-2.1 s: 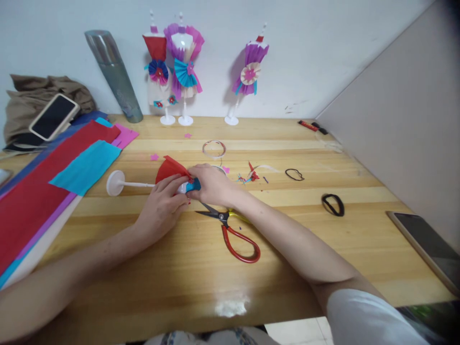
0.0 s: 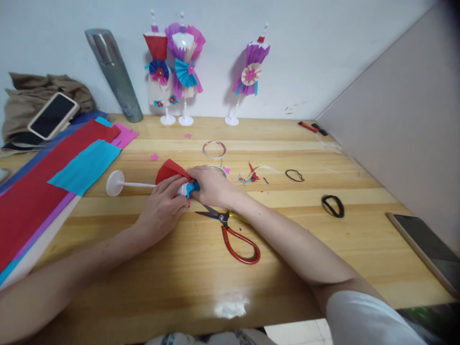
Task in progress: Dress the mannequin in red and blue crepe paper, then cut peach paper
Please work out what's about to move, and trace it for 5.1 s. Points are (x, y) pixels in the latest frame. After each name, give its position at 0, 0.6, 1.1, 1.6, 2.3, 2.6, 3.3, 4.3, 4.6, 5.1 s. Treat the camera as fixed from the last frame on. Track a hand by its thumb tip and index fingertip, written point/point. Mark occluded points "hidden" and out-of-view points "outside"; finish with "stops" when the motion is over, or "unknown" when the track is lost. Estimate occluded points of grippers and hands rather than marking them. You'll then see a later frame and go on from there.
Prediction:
white mini mannequin with blue and red crepe paper dress: (180, 187) (180, 187) (180, 187) (180, 187) (182, 186) (182, 186) (177, 176) (173, 157) (165, 157) (158, 160)
left hand: (187, 200)/(186, 208) (187, 199)/(186, 206) (187, 201)/(185, 208) (188, 201)/(186, 208) (187, 198)/(186, 205) (186, 197)/(186, 204) (180, 187)/(177, 192) (172, 145)/(159, 154) (161, 137)/(149, 148) (152, 138)/(147, 146)
right hand: (194, 190)/(189, 186) (193, 194)/(186, 183) (194, 192)/(188, 184) (191, 193)/(187, 182) (212, 195)/(194, 171) (225, 195)/(206, 177) (220, 178)/(219, 181) (207, 99)/(211, 121) (191, 92)/(189, 113) (189, 121)/(184, 101)

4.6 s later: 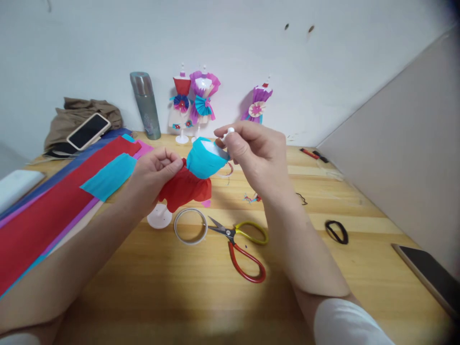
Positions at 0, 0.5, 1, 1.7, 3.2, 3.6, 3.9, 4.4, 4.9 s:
white mini mannequin with blue and red crepe paper dress: (193, 174) (182, 175) (178, 172) (190, 183) (214, 190) (217, 191) (216, 185) (208, 169) (206, 170)
white tape roll: (190, 226) (190, 226) (191, 226) (222, 214) stops
left hand: (191, 158)/(178, 166) (180, 157)/(174, 163) (174, 156)/(168, 161) (189, 166)/(180, 172) (209, 196)/(196, 207) (216, 207)/(205, 196) (222, 198)/(210, 176) (212, 179)/(196, 171) (218, 182)/(198, 169)
right hand: (221, 132)/(215, 144) (217, 150)/(211, 134) (197, 213)/(205, 215) (236, 153)/(227, 157) (238, 153)/(239, 159) (247, 146)/(243, 151) (259, 139)/(255, 133) (208, 181)/(222, 187) (216, 178)/(220, 186)

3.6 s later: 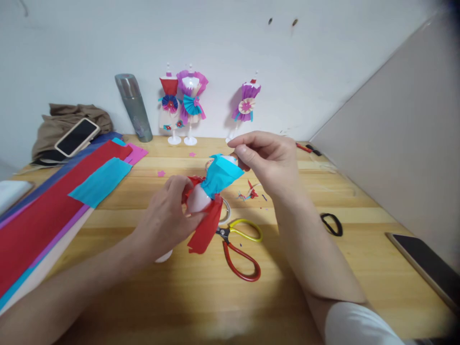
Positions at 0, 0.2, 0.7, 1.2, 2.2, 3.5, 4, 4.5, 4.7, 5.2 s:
white mini mannequin with blue and red crepe paper dress: (205, 192) (203, 185) (194, 170) (192, 171) (191, 172) (186, 172) (187, 171) (186, 174) stops
left hand: (205, 207)/(193, 197) (210, 198)/(197, 177) (200, 180)/(184, 173) (206, 183)/(186, 171) (195, 179)/(190, 171) (188, 169)/(192, 171) (187, 174)/(192, 173) (187, 171)/(192, 185) stops
right hand: (231, 145)/(228, 150) (240, 137)/(238, 131) (193, 182)/(209, 187) (202, 179)/(207, 187) (196, 178)/(196, 182) (191, 176)/(194, 183) (192, 179)/(189, 182) (191, 181)/(184, 187) (191, 182)/(186, 187) (190, 179)/(190, 190)

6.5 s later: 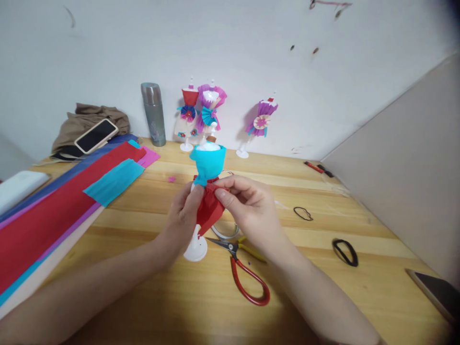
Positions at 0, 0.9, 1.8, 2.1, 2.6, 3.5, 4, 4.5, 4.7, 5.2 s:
left hand: (203, 184)/(206, 198) (207, 189)/(210, 183) (211, 184)/(212, 180) (208, 180)/(212, 178) (210, 178)/(213, 186) (208, 179)/(213, 182) (220, 186)/(213, 188) (212, 183)/(216, 185) (216, 186)/(217, 183) (215, 186)/(216, 180)
right hand: (214, 191)/(210, 193) (213, 190)/(209, 192) (214, 193)/(205, 194) (214, 193)/(203, 198) (212, 190)/(210, 194) (213, 197)/(211, 197) (221, 188)/(215, 191) (221, 187)/(218, 189) (221, 188)/(220, 188) (221, 186)/(225, 188)

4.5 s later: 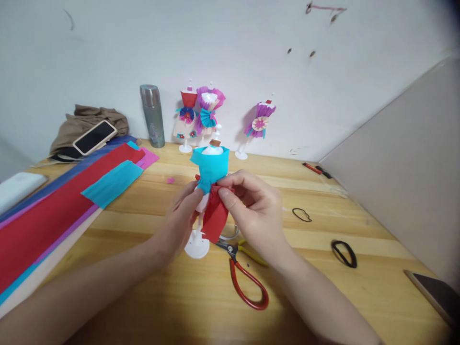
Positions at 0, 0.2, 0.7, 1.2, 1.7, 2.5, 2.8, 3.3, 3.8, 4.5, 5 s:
left hand: (210, 184)/(214, 187) (214, 187)/(215, 184) (213, 188)/(215, 182) (212, 189)/(214, 189) (209, 189)/(211, 194) (225, 202)/(216, 187) (222, 199)/(214, 188) (220, 194)/(210, 185) (224, 199)/(205, 184) (228, 203)/(202, 187) (225, 203)/(203, 187)
right hand: (219, 189)/(216, 190) (219, 190)/(218, 190) (219, 188)/(223, 190) (218, 189)/(220, 192) (213, 194)/(214, 196) (219, 191)/(222, 198) (221, 190)/(224, 200) (225, 191)/(229, 201) (222, 190)/(231, 201) stops

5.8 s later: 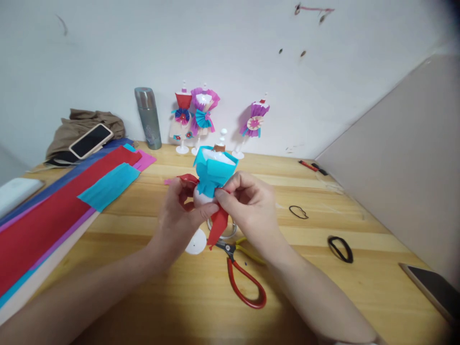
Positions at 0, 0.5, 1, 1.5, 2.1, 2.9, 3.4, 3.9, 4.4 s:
left hand: (222, 205)/(197, 188) (222, 203)/(199, 188) (209, 192)/(203, 189) (211, 193)/(203, 188) (213, 194)/(206, 189) (212, 194)/(203, 191) (209, 193)/(203, 190) (212, 192)/(203, 190) (213, 195)/(202, 191)
right hand: (215, 190)/(226, 200) (218, 187)/(228, 198) (218, 191)/(228, 202) (211, 194)/(223, 204) (207, 197)/(223, 201) (204, 200)/(220, 201) (204, 207)/(217, 199) (206, 204)/(219, 204) (202, 214)/(221, 208)

